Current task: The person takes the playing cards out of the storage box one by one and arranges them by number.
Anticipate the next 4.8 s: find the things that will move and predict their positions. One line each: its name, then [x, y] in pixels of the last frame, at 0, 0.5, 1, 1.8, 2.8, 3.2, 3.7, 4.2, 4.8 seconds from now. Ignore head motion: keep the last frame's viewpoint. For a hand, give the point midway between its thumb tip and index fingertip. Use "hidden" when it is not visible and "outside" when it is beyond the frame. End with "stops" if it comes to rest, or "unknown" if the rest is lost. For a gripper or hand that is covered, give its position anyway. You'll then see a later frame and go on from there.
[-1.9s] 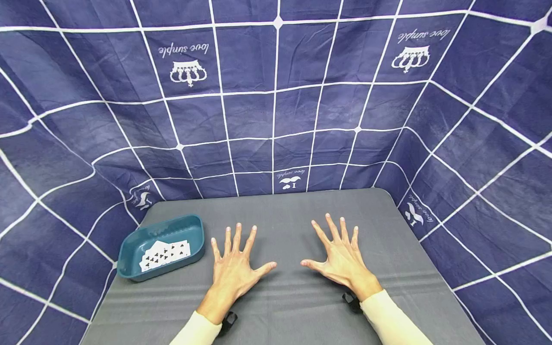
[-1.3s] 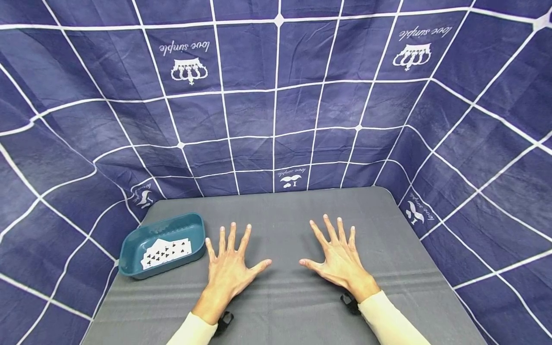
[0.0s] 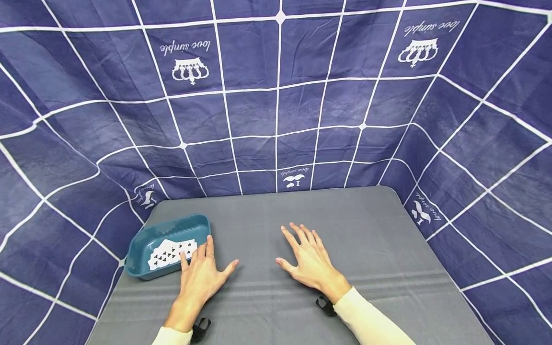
teal plastic storage box: [168, 246] [186, 245] [206, 245] [221, 244] [245, 244] [253, 245] [266, 246] [275, 246] [276, 245]
nine of clubs playing card: [163, 257] [179, 256] [198, 255] [213, 254] [233, 254] [242, 253] [254, 254] [263, 255] [264, 253]
left hand: [218, 252] [232, 257] [250, 260] [262, 262] [224, 250] [226, 249] [238, 248] [248, 248] [249, 249]
right hand: [276, 246] [262, 253] [254, 255] [255, 254] [273, 259] [284, 260] [297, 260] [306, 259] [303, 246]

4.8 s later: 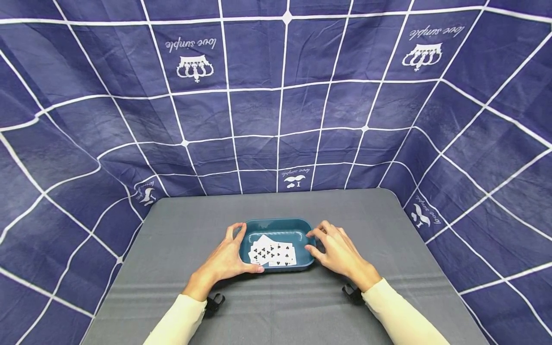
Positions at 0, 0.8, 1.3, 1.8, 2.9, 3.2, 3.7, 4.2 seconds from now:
right hand: [304, 246] [278, 240] [269, 251] [267, 258] [269, 259] [271, 259] [273, 258] [270, 252]

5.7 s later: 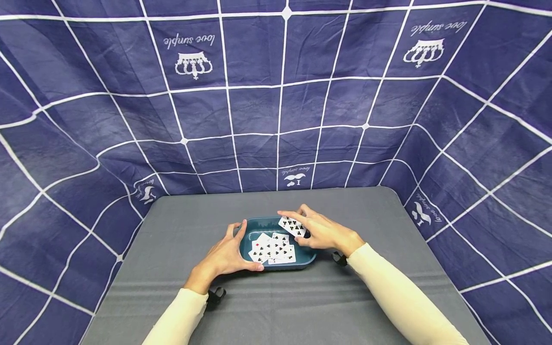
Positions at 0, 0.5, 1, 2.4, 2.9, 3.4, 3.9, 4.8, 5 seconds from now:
nine of clubs playing card: [292, 226] [308, 227] [328, 233] [335, 268] stops
right hand: [284, 228] [301, 231] [323, 237] [327, 276] [326, 274] [321, 261] [308, 247] [276, 246] [274, 250]

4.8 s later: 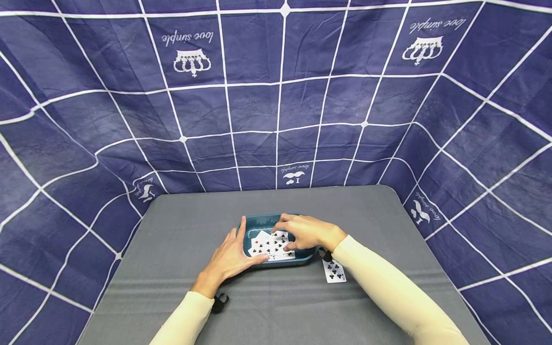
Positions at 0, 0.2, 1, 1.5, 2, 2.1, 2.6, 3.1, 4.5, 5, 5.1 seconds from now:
eight of spades playing card: [273, 245] [273, 245] [273, 246] [272, 246] [273, 245] [272, 245] [273, 244] [274, 241] [289, 222] [303, 217] [306, 217]
right hand: [275, 244] [272, 248] [273, 253] [272, 253] [272, 253] [272, 253] [271, 251] [269, 248] [281, 228] [294, 222] [297, 221]

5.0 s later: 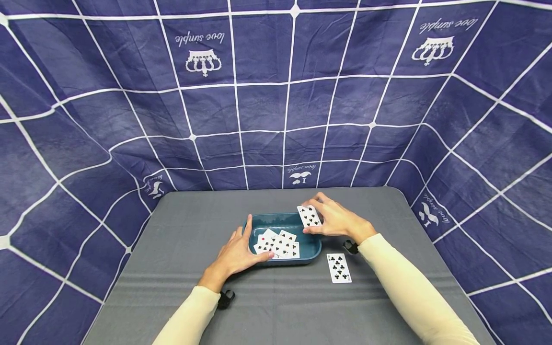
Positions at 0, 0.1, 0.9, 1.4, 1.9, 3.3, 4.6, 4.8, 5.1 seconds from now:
eight of spades playing card: [309, 217] [312, 216] [333, 221] [330, 230] [330, 230] [328, 230] hidden hidden [325, 228]
right hand: [300, 221] [303, 221] [325, 225] [324, 235] [323, 236] [321, 231] [292, 229] [284, 236] [278, 243]

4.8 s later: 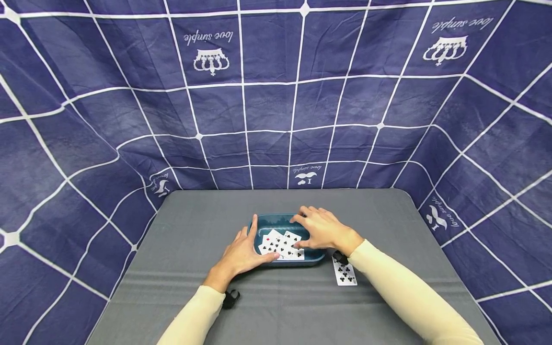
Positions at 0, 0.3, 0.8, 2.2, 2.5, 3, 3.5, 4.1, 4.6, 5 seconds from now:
seven of spades playing card: [290, 242] [290, 242] [288, 244] [282, 243] [288, 242] [288, 233] [291, 223] [305, 208] [316, 203] [321, 201]
right hand: [290, 237] [284, 244] [282, 250] [282, 249] [283, 247] [286, 242] [290, 232] [303, 216] [315, 211] [321, 209]

